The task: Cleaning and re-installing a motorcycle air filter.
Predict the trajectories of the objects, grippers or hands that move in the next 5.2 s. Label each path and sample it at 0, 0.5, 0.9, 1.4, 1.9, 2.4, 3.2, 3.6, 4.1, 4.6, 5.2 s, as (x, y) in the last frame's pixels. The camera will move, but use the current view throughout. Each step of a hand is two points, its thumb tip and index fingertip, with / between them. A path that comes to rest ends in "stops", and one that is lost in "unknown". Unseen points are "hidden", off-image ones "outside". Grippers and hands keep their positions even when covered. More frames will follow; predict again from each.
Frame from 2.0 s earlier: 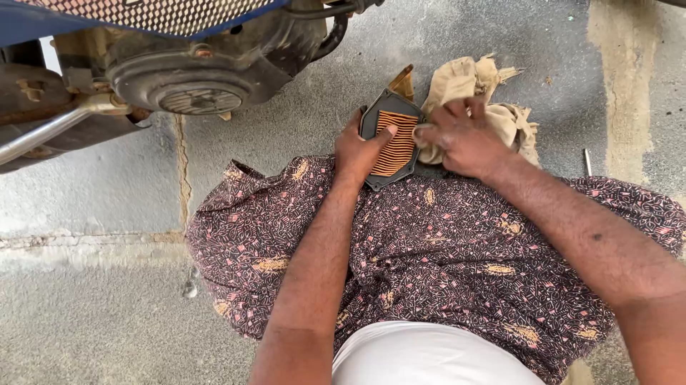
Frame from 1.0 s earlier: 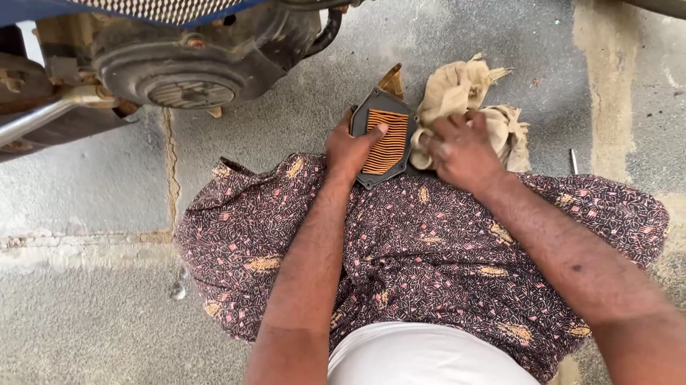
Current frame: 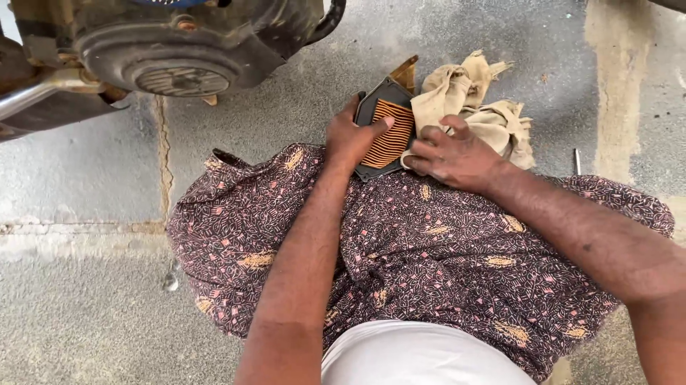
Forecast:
black air filter housing with orange filter: (385, 128) (386, 131) (389, 129) (391, 131) (394, 135) (397, 137) (406, 140) (407, 138) (409, 137) (412, 137) (404, 135)
beige cleaning rag: (472, 111) (468, 101) (471, 97) (474, 90) (486, 98) (485, 93) (489, 93) (485, 90) (482, 90) (484, 88) (483, 98)
left hand: (391, 123)/(367, 99) (391, 124)/(357, 100) (391, 123)/(356, 98) (392, 123)/(365, 99) (396, 127)/(368, 99) (402, 130)/(366, 100) (413, 141)/(379, 94) (413, 140)/(383, 92) (413, 139)/(381, 93) (413, 142)/(388, 91) (410, 130)/(372, 94)
right hand: (432, 159)/(408, 159) (443, 143)/(422, 132) (470, 117)/(457, 107) (462, 105)/(460, 100) (431, 125)/(437, 112) (443, 106)/(450, 95) (434, 109)/(444, 105) (437, 108)/(450, 101) (436, 107)/(452, 100) (438, 115)/(449, 101) (440, 127)/(443, 119)

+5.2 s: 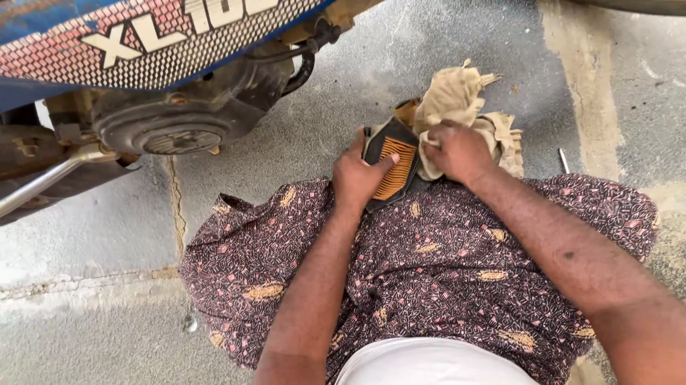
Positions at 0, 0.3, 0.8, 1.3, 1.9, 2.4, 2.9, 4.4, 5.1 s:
black air filter housing with orange filter: (392, 163) (381, 164) (376, 162) (380, 160) (380, 162) (383, 161) (384, 166) (383, 205) (387, 199)
beige cleaning rag: (463, 118) (458, 123) (456, 147) (450, 147) (452, 143) (458, 145) (446, 150) (445, 156) (448, 150)
left hand: (397, 158)/(358, 129) (374, 146)/(358, 137) (369, 146)/(346, 132) (376, 147)/(349, 132) (374, 149)/(346, 132) (360, 138)/(355, 142) (353, 140)/(352, 141) (379, 159)/(383, 164) (376, 160)/(385, 163)
right hand: (427, 149)/(429, 141) (405, 162)/(404, 143) (412, 208)/(409, 202) (402, 207)/(402, 200) (407, 204)/(408, 195) (402, 211)/(402, 206) (444, 145)/(438, 139) (407, 205)/(379, 211) (404, 196)/(377, 196)

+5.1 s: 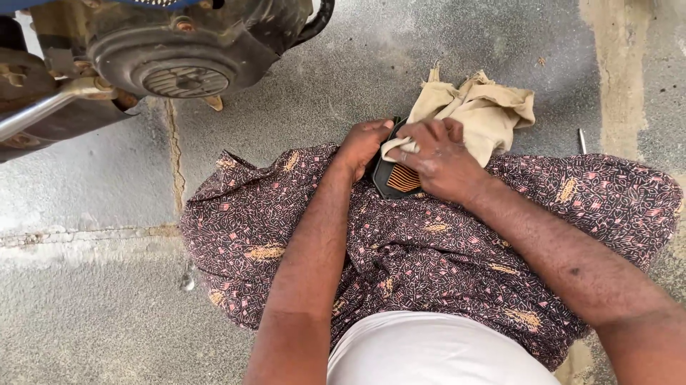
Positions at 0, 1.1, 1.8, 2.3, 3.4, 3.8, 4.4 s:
black air filter housing with orange filter: (398, 166) (411, 155) (420, 139) (413, 138) (424, 132) (415, 132) (410, 143)
beige cleaning rag: (469, 113) (485, 106) (501, 112) (508, 118) (513, 121) (478, 138) (494, 112)
left hand: (390, 123)/(400, 128) (394, 121)/(400, 135) (433, 167)/(411, 119) (423, 146)/(394, 109) (400, 135)/(417, 118) (389, 116)/(410, 113) (399, 110)/(397, 96)
right hand: (417, 160)/(390, 158) (459, 129)/(441, 125) (458, 151)/(452, 129) (450, 140)/(445, 121) (450, 132)/(457, 104) (475, 102)/(473, 102) (433, 149)/(412, 121)

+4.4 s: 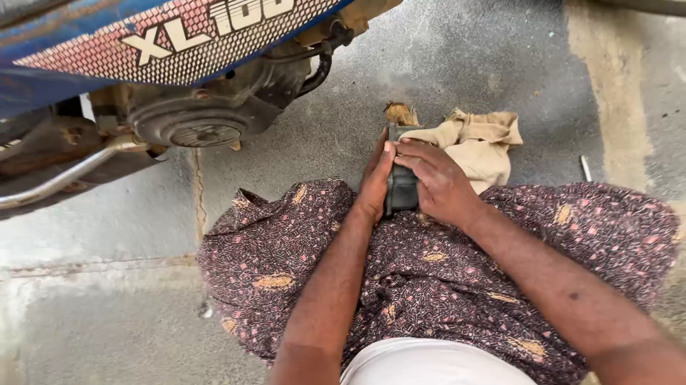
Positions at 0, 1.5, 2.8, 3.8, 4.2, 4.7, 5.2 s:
black air filter housing with orange filter: (402, 173) (416, 173) (402, 172) (394, 160) (395, 160) (398, 154) (406, 165)
beige cleaning rag: (474, 145) (469, 156) (471, 152) (452, 158) (448, 155) (470, 153) (483, 142)
left hand: (388, 145)/(388, 130) (408, 145)/(397, 133) (387, 137)/(395, 135) (370, 128)/(389, 132) (367, 130)/(394, 129) (344, 130)/(383, 119) (377, 140)/(395, 136)
right hand: (421, 180)/(398, 156) (482, 163)/(479, 143) (474, 185)/(468, 174) (417, 229)/(399, 203) (414, 196)/(400, 183) (489, 143)/(491, 134) (452, 163)/(454, 155)

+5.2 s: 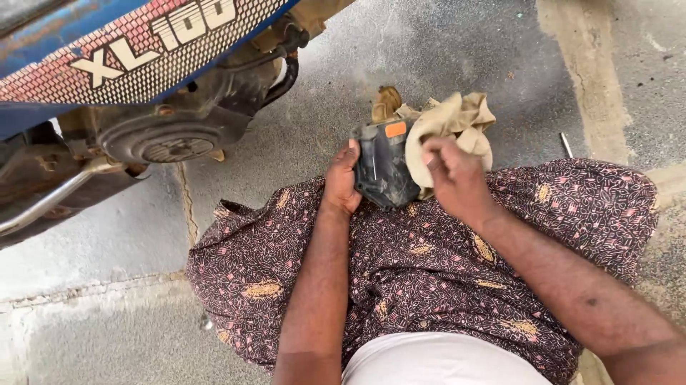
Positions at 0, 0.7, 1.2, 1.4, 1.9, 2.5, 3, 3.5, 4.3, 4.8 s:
black air filter housing with orange filter: (385, 161) (395, 174) (392, 171) (386, 164) (388, 168) (346, 179) stops
beige cleaning rag: (452, 133) (454, 137) (448, 125) (444, 123) (447, 142) (429, 134) (461, 120) (452, 122) (451, 127) (453, 138)
left hand: (353, 141)/(371, 135) (387, 158)/(378, 144) (404, 181)/(376, 142) (411, 180)/(378, 138) (399, 187)/(371, 146) (369, 194)/(374, 161) (373, 187)/(375, 159) (370, 191)/(376, 165) (372, 190)/(376, 162) (372, 187)/(378, 159)
right hand: (425, 156)/(427, 148) (436, 144)/(435, 140) (451, 148)/(452, 136) (421, 168)/(407, 156) (473, 127)/(479, 110) (456, 113)/(449, 87) (441, 146)/(457, 115) (421, 157)/(402, 147) (425, 177)/(392, 158) (408, 204)/(391, 186)

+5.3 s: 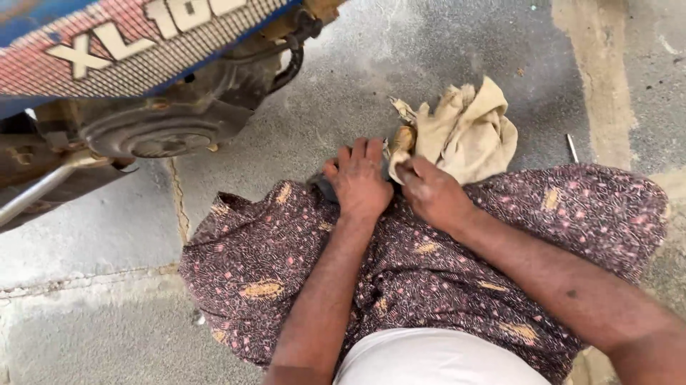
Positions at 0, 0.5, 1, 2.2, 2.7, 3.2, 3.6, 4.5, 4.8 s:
black air filter housing with orange filter: (356, 176) (358, 174) (361, 172) (373, 168) (365, 174) (358, 174) (359, 174) (374, 173) (391, 181)
beige cleaning rag: (463, 133) (462, 134) (469, 136) (466, 141) (478, 128) (463, 134) (456, 142) (454, 136) (466, 127)
left hand: (377, 177)/(377, 141) (379, 179)/(376, 142) (383, 177)/(377, 140) (383, 188)/(376, 141) (390, 189)/(398, 158) (386, 193)/(399, 164) (389, 187)/(398, 157) (378, 187)/(369, 146) (399, 185)/(376, 142)
right hand: (408, 183)/(397, 169) (415, 184)/(398, 167) (411, 187)/(400, 165) (419, 166)/(415, 155) (433, 155)/(423, 142) (424, 177)/(418, 171) (424, 187)/(420, 174) (460, 151)/(450, 140) (462, 136)/(456, 125)

